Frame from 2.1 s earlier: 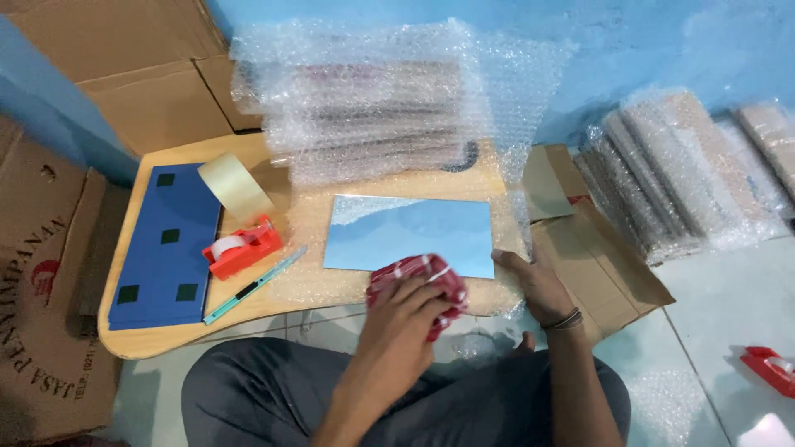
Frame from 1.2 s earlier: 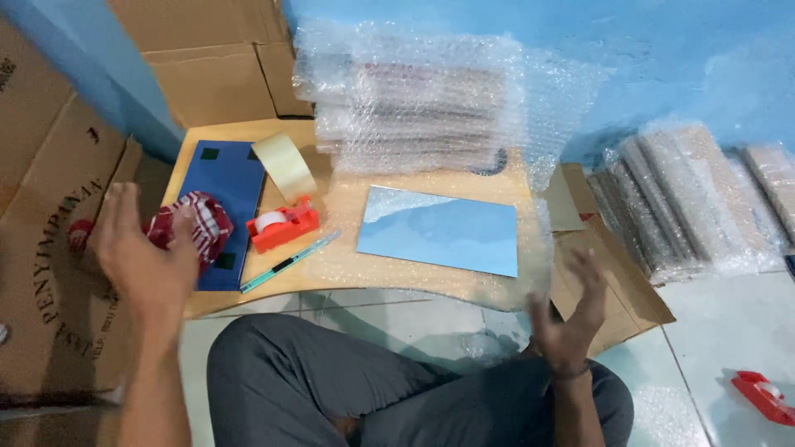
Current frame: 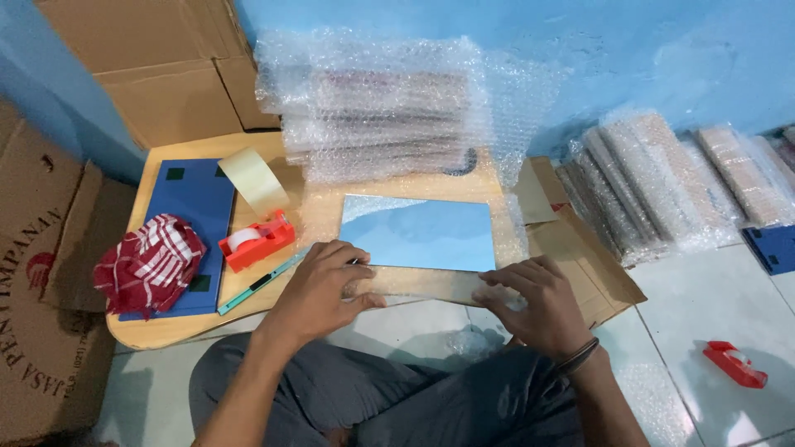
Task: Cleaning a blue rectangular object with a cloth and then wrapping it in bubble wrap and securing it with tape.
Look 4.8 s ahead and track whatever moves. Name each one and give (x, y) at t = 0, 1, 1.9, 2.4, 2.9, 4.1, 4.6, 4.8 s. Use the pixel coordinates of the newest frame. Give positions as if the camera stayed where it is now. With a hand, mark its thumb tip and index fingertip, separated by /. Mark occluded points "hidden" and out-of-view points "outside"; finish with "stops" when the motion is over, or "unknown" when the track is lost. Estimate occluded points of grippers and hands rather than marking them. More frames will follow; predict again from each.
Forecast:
blue-backed rectangular mirror: (417, 233) (421, 235) (436, 208) (445, 206) (448, 210) (425, 240) stops
bubble wrap sheet: (420, 181) (439, 182) (439, 182) (439, 182) (439, 182) (439, 182) (430, 194) (426, 193)
left hand: (382, 301)/(372, 280) (378, 279)/(395, 198) (376, 244)/(406, 156) (397, 198)/(424, 167) (376, 203)/(405, 198) (378, 261)/(394, 254) (372, 270)/(384, 266) (373, 272)/(383, 268)
right hand: (479, 292)/(481, 278) (475, 281)/(460, 194) (493, 258)/(491, 159) (503, 234)/(511, 160) (502, 222)/(533, 180) (486, 268)/(481, 262) (474, 297)/(478, 276) (473, 294)/(476, 275)

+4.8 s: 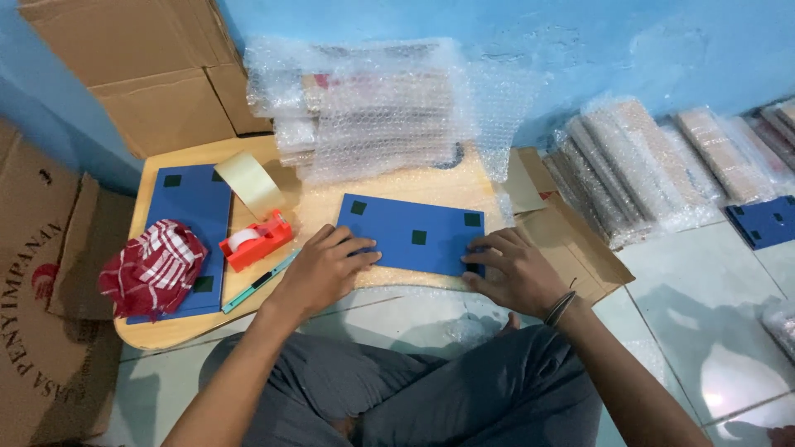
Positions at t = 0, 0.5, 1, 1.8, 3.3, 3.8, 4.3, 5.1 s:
blue-backed rectangular mirror: (411, 235) (412, 241) (411, 250) stops
bubble wrap sheet: (407, 179) (399, 196) stops
red tape dispenser: (256, 241) (256, 241) (256, 241) (256, 241) (243, 246) (375, 356) (295, 308) (240, 268)
left hand: (366, 263)/(375, 259) (380, 241)/(392, 241) (365, 151)/(346, 86) (428, 165)/(443, 145) (244, 268)/(222, 230) (350, 381)/(370, 344) (281, 337)/(267, 301) (256, 316)/(227, 287)
right hand: (463, 279)/(466, 261) (461, 272)/(461, 237) (463, 280)/(460, 231) (460, 284)/(458, 230) (495, 311)/(508, 299) (432, 357)/(424, 333) (438, 360)/(447, 319) (458, 293)/(463, 283)

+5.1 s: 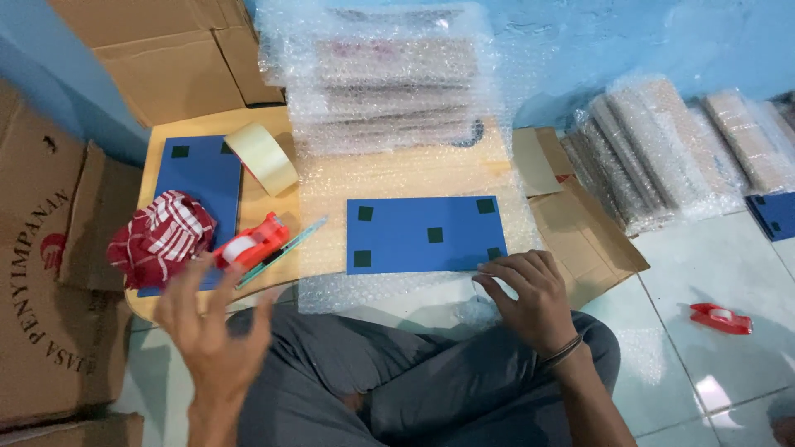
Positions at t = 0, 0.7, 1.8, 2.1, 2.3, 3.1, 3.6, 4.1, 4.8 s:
left hand: (268, 294)/(238, 264) (352, 263)/(351, 257) (359, 268)/(367, 253) (422, 291)/(428, 272) (404, 290)/(422, 265) (398, 271)/(410, 258) (396, 267)/(400, 251) (392, 266)/(394, 248) (378, 254)/(386, 248)
right hand: (477, 278)/(482, 268) (512, 248)/(514, 237) (439, 294)/(447, 247) (449, 283)/(450, 249) (466, 273)/(475, 234) (485, 266)/(497, 202) (491, 252)/(490, 220) (496, 257)/(496, 223) (492, 248)/(493, 219)

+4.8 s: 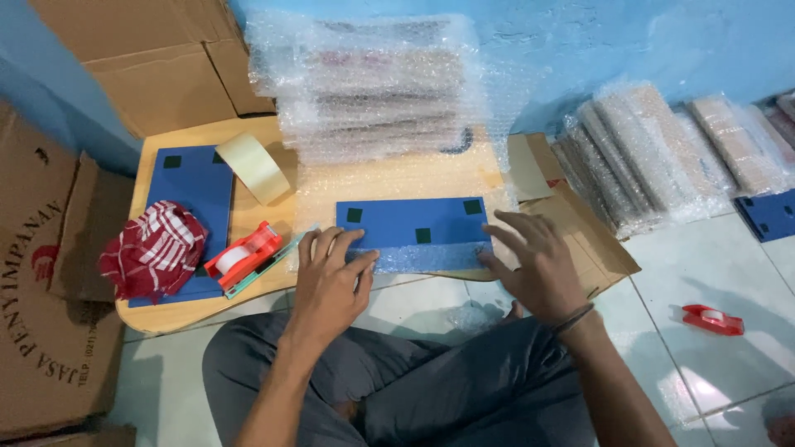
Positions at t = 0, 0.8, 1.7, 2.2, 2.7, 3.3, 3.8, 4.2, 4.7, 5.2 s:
red tape dispenser: (244, 255) (244, 255) (244, 255) (317, 243) (396, 223) (392, 230) (396, 226) (401, 227) stops
left hand: (370, 262)/(378, 256) (393, 282)/(397, 261) (294, 268)/(274, 243) (331, 255)/(318, 224) (405, 233)/(390, 195) (407, 249)/(400, 209) stops
right hand: (482, 254)/(482, 225) (447, 266)/(443, 243) (450, 262)/(446, 242) (447, 263)/(444, 242) (455, 262)/(448, 239) (423, 232)/(426, 229) (440, 221)/(439, 227) (452, 225)/(443, 232) (450, 228)/(454, 236) (444, 229)/(447, 237)

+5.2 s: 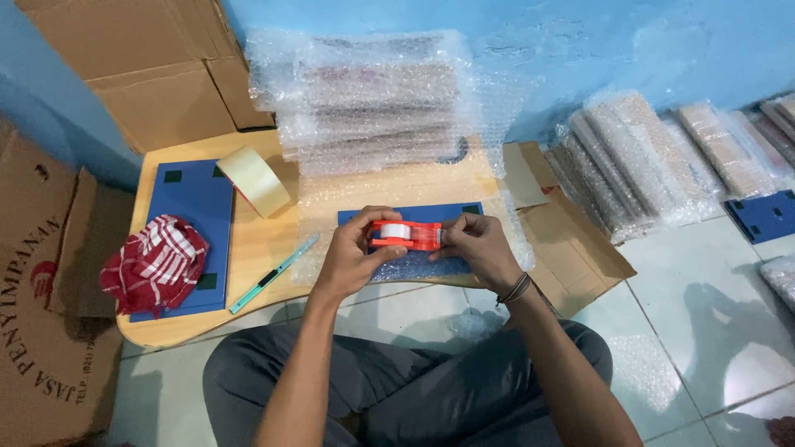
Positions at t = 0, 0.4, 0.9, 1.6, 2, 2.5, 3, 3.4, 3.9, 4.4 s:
red tape dispenser: (405, 235) (405, 236) (406, 236) (397, 231) (384, 216) (256, 229) (222, 250) (241, 240) (269, 248) (269, 248)
piece of clear tape: hidden hidden hidden (453, 226) (456, 219) (448, 216) (447, 219) (445, 221) (439, 226) (411, 227)
left hand: (408, 254)/(400, 220) (409, 256)/(403, 223) (410, 256)/(406, 225) (401, 251)/(390, 217) (388, 234)/(368, 205) (274, 244)/(236, 220) (234, 259)/(198, 240) (265, 254)/(221, 228) (438, 228)/(437, 221) (405, 225)/(401, 232)
right hand: (442, 235)/(445, 243) (448, 228)/(447, 244) (449, 232)/(450, 245) (457, 225)/(462, 235) (465, 219)/(457, 225) (441, 238)/(447, 220) (440, 239)/(445, 223) (437, 242)/(443, 225) (436, 249)/(442, 230) (429, 252)/(441, 214)

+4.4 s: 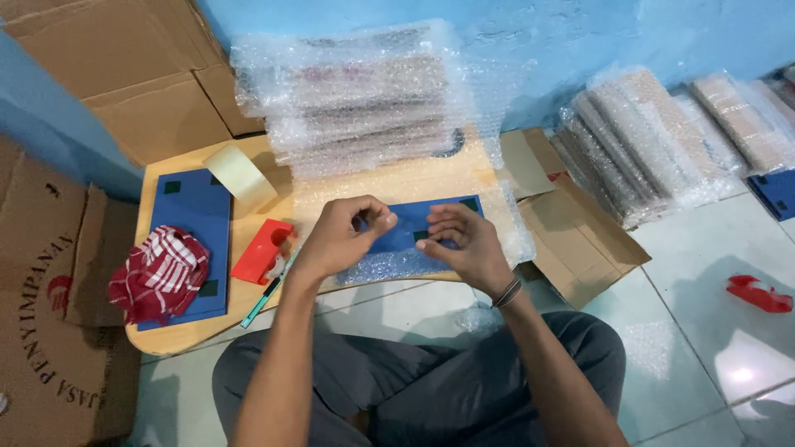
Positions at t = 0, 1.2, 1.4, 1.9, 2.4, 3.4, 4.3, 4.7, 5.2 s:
blue-backed rectangular mirror: (410, 241) (410, 241) (410, 241) (410, 241) (410, 242) (408, 244) (400, 243) (402, 247) (421, 288)
bubble wrap sheet: (397, 179) (396, 180) (395, 179) (394, 179) (396, 181) (392, 182) (384, 183) (387, 186) (399, 221)
piece of clear tape: (396, 225) (401, 248) (401, 246) (399, 245) (399, 248) (400, 245) hidden hidden hidden
left hand: (389, 223)/(386, 231) (390, 246)/(391, 245) (392, 243)/(392, 245) (393, 242)/(383, 228) (393, 251)/(384, 234) (394, 241)/(381, 230) (386, 299)/(376, 261) (360, 285)/(368, 261) (355, 325)/(361, 307)
right hand: (419, 249)/(430, 209) (414, 254)/(421, 225) (412, 255)/(421, 224) (412, 256)/(421, 225) (413, 257)/(422, 224) (416, 244)/(427, 222) (455, 290)/(454, 267) (469, 282)/(454, 276) (508, 329)/(496, 310)

